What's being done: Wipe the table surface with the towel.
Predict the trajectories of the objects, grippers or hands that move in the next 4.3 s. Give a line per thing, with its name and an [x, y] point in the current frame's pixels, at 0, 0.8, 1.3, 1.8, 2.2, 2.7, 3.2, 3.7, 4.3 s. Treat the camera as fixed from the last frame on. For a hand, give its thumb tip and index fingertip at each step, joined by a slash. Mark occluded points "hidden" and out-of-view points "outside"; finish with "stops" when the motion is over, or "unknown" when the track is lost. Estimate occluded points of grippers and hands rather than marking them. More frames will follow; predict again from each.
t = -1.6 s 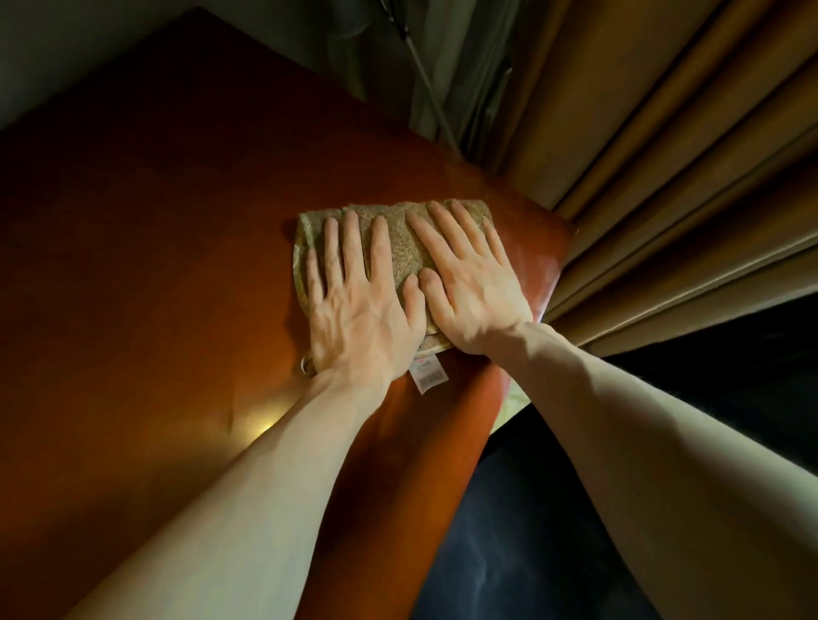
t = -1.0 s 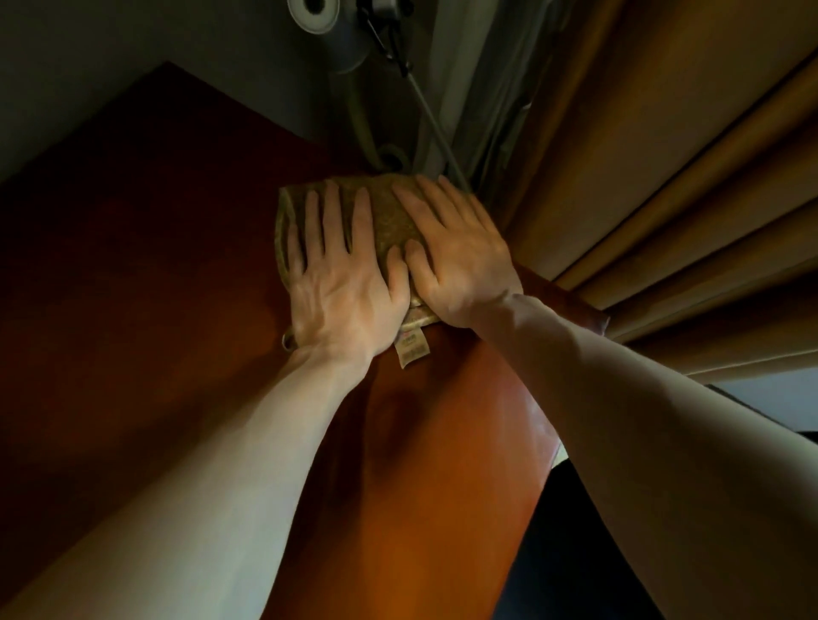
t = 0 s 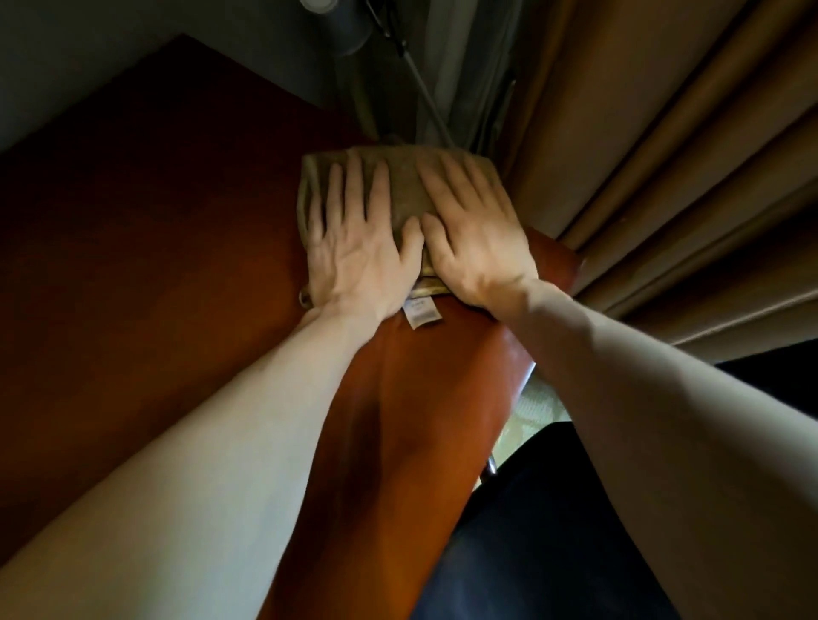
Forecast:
brown towel: [404, 211] [398, 500] [423, 454] [511, 289] [537, 239] [536, 244] [556, 258] [565, 220] [574, 277]
left hand: [409, 221]/[371, 167] [392, 528]/[375, 423] [420, 475]/[423, 382] [516, 301]/[511, 233] [538, 244]/[527, 199] [560, 199]/[521, 216] [575, 213]/[543, 205] [603, 311]/[586, 287] [574, 357]/[556, 335]
right hand: [428, 214]/[429, 164] [423, 521]/[451, 445] [445, 472]/[484, 406] [534, 301]/[561, 257] [553, 246]/[563, 227] [569, 211]/[551, 234] [588, 237]/[549, 245] [557, 322]/[547, 312] [530, 363]/[533, 342]

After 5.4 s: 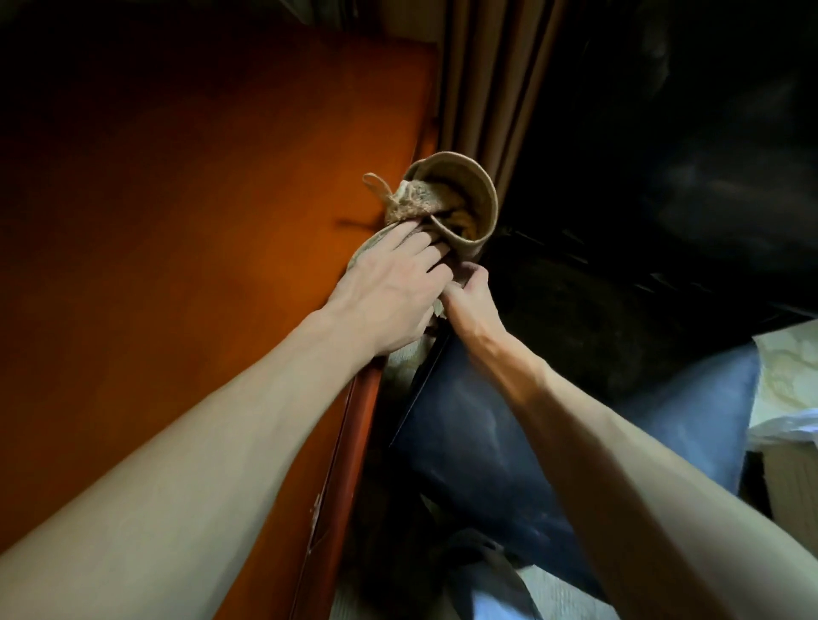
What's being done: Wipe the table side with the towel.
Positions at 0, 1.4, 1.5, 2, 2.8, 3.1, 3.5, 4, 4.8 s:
brown towel: [435, 220] [439, 151] [437, 174] [407, 321] [449, 278] [387, 389] [364, 570] [372, 457] outside
left hand: [437, 292]/[443, 270] [384, 142]/[369, 114] [386, 142]/[369, 114] [355, 185]/[348, 157] [349, 268]/[339, 228] [349, 269]/[340, 230] [326, 323]/[314, 289] outside/[194, 580] outside
right hand: [436, 288]/[459, 266] [441, 202]/[447, 138] [434, 217]/[444, 157] [432, 358]/[403, 289] [442, 303]/[436, 263] [408, 460]/[392, 376] [401, 612]/[352, 559] [356, 555]/[355, 457] outside

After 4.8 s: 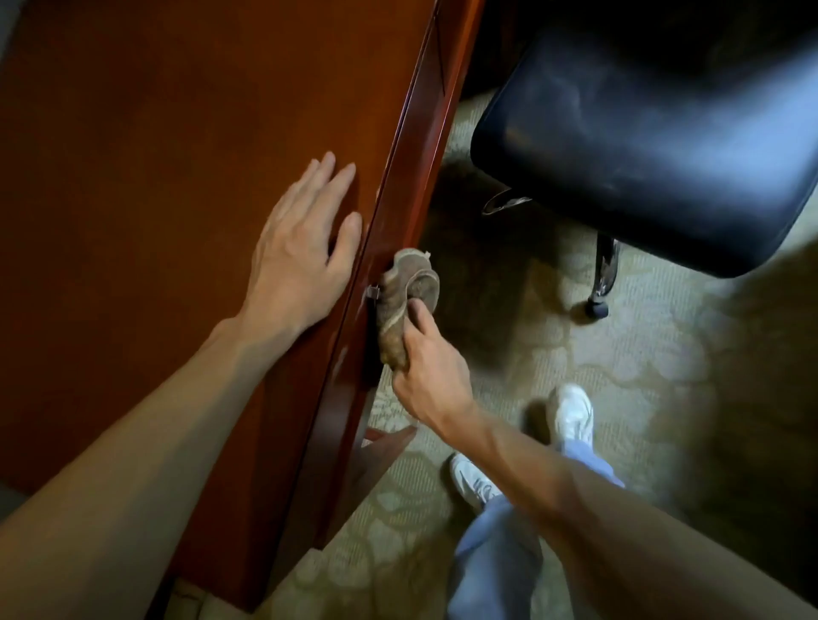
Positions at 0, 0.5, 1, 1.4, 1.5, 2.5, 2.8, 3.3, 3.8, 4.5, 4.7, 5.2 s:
brown towel: [405, 307] [356, 484] [430, 301] [388, 279] [378, 286] [384, 302] [343, 437] [435, 460] [386, 553] [604, 325] [568, 195] outside
left hand: [351, 211]/[345, 160] [289, 354]/[271, 304] [244, 395]/[214, 365] [244, 392]/[213, 357] [246, 394]/[214, 359] [241, 394]/[213, 355] [240, 393]/[211, 354] [241, 389]/[211, 351] [240, 391]/[214, 350] [242, 362]/[211, 344] [307, 246]/[291, 220] outside
right hand: [398, 359]/[394, 309] [362, 537]/[344, 493] [422, 339]/[410, 292] [391, 350]/[395, 264] [383, 363]/[385, 278] [358, 372]/[371, 289] [342, 508]/[344, 433] [414, 495]/[410, 454] [407, 555]/[400, 513] [618, 332]/[607, 270] [578, 203]/[567, 133] outside

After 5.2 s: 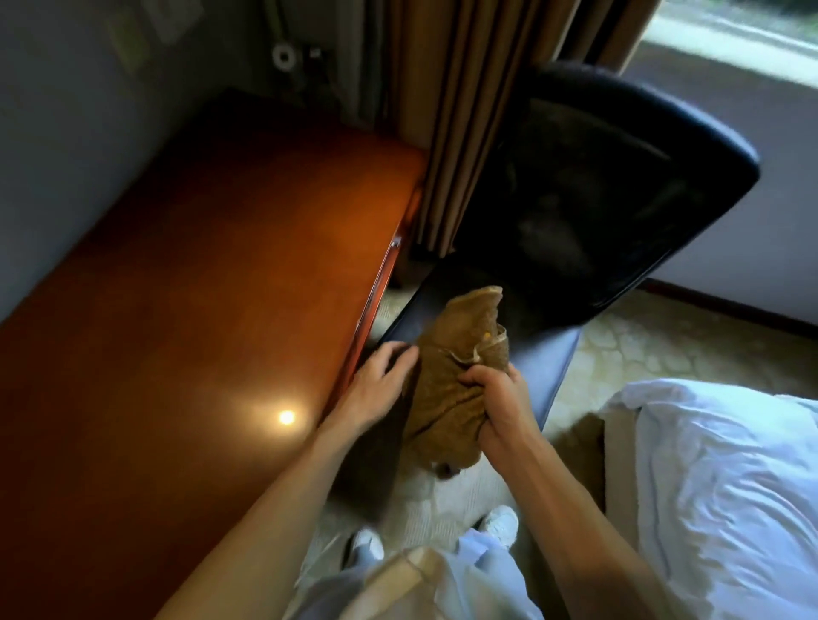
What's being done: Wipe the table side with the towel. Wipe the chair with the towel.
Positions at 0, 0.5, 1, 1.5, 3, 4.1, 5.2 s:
brown towel: [454, 381] [611, 295] outside outside [590, 3] [661, 82] [577, 87]
black leather swivel chair: [550, 262] [550, 262] [550, 262] [550, 262] [548, 249] [568, 249] [553, 247]
left hand: [416, 346]/[414, 346] [600, 254]/[580, 269] [816, 199]/[787, 208] [753, 95]/[742, 88] [680, 111]/[614, 131] [698, 103]/[626, 121] [684, 129]/[628, 152]
right hand: [456, 379]/[461, 356] [606, 276]/[608, 264] outside outside [612, 23]/[586, 9] [683, 110]/[654, 121] [599, 83]/[552, 84]

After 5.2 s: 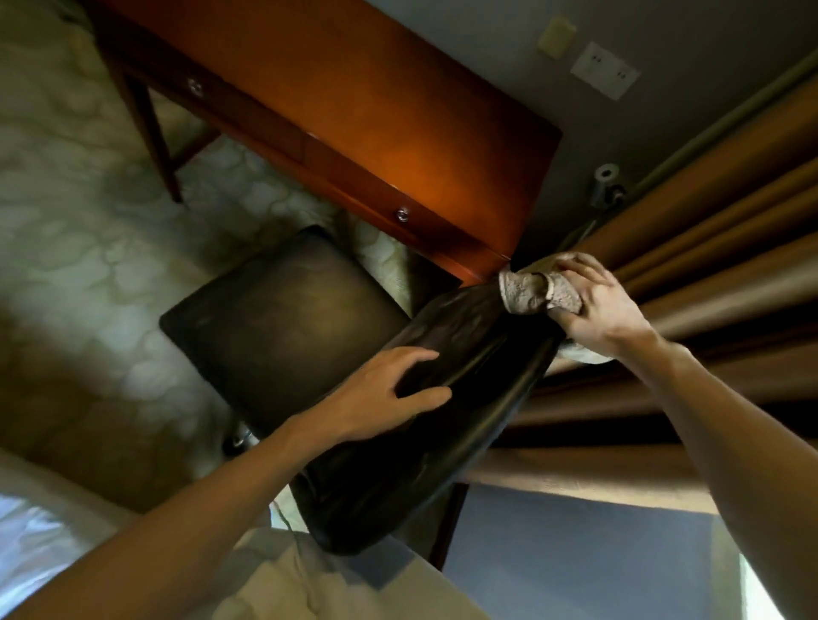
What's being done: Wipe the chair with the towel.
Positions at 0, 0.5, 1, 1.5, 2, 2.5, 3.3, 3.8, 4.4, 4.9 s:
brown towel: [550, 300] [528, 356] [491, 387] [447, 419] [301, 509] [298, 437] [254, 511] [242, 482] [179, 566] [377, 476]
black leather swivel chair: [377, 371] [338, 415] [242, 452] [230, 473] [179, 475] [183, 467] [187, 451] [165, 475] [197, 443] [230, 465]
left hand: [449, 391]/[441, 352] [450, 434]/[418, 360] [291, 539]/[303, 413] [289, 531]/[285, 401] [269, 559]/[229, 382] [194, 531]/[140, 383] [232, 540]/[217, 416] [235, 547]/[225, 422] [226, 554]/[227, 442] [273, 461]/[291, 407]
right hand: [548, 309]/[555, 280] [491, 382]/[490, 354] [446, 406]/[463, 371] [407, 441]/[421, 402] [214, 527]/[247, 531] [299, 395]/[310, 402] [165, 543]/[193, 491] [193, 465]/[251, 426] [151, 613]/outside [314, 522]/[322, 468]

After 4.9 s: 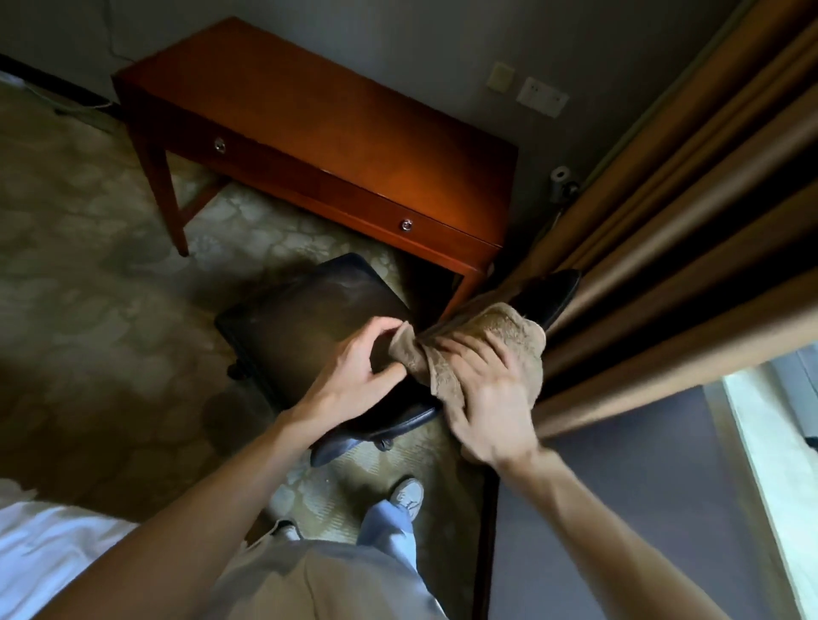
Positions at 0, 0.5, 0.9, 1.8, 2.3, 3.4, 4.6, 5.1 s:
brown towel: [479, 352] [611, 313] [621, 316] [558, 337] [591, 324] [501, 403] [452, 489] [568, 409]
black leather swivel chair: [377, 364] [405, 362] [467, 358] [478, 357] [458, 371] [455, 384] [466, 371] [495, 371]
left hand: [400, 364]/[403, 327] [441, 340]/[455, 325] [501, 329]/[503, 318] [487, 324]/[474, 324] [442, 341]/[433, 327] [488, 297]/[493, 311] [439, 359]/[442, 359] [467, 350]/[456, 351]
right hand: [446, 387]/[435, 364] [640, 317]/[631, 303] [642, 301]/[636, 291] [556, 332]/[555, 314] [601, 313]/[594, 305] [516, 398]/[515, 366] [441, 476]/[441, 466] [560, 393]/[564, 385]

